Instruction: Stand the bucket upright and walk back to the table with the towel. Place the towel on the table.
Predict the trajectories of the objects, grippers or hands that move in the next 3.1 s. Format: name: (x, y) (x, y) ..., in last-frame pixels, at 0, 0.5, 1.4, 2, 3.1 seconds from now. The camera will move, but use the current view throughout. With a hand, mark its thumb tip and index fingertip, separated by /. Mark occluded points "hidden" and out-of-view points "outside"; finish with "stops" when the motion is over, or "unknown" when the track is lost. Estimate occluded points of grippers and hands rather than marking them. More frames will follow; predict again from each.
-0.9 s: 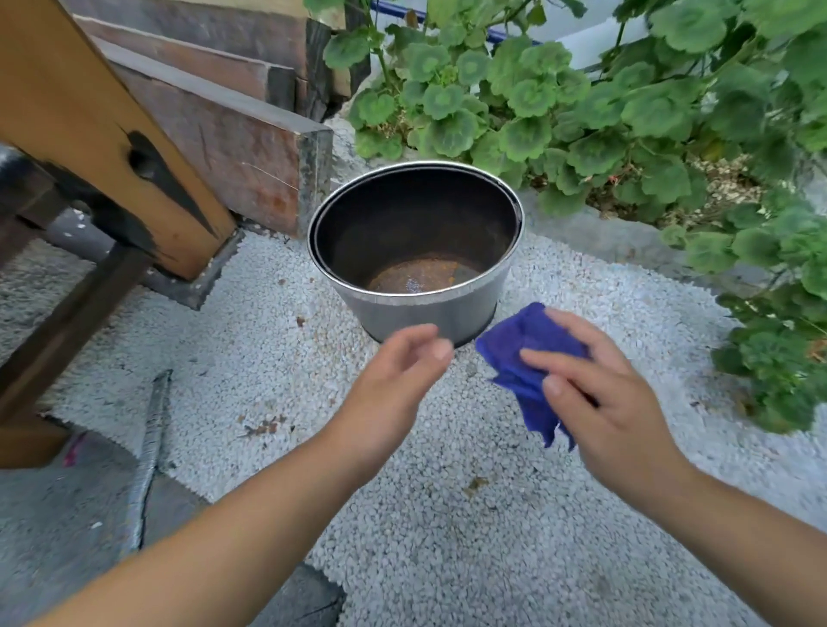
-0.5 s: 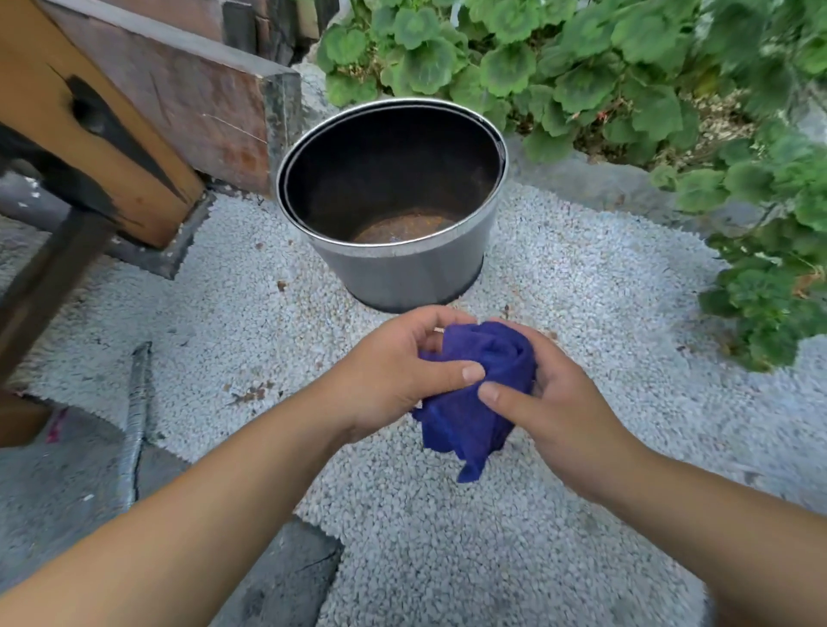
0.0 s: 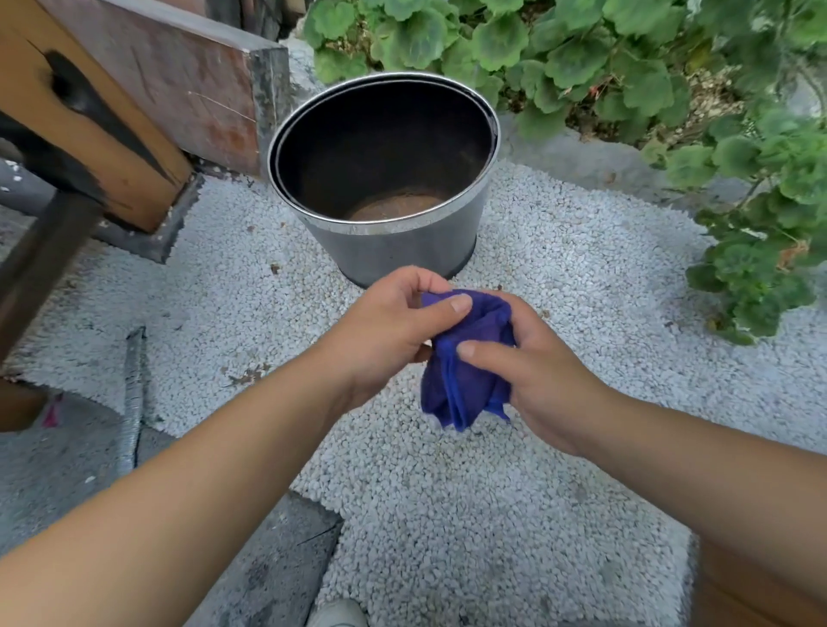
purple towel: (465, 358) (487, 310) hidden hidden hidden
left hand: (462, 302)/(454, 304) (462, 250)/(493, 240) unknown
right hand: (457, 345)/(460, 301) (519, 332)/(506, 305) unknown

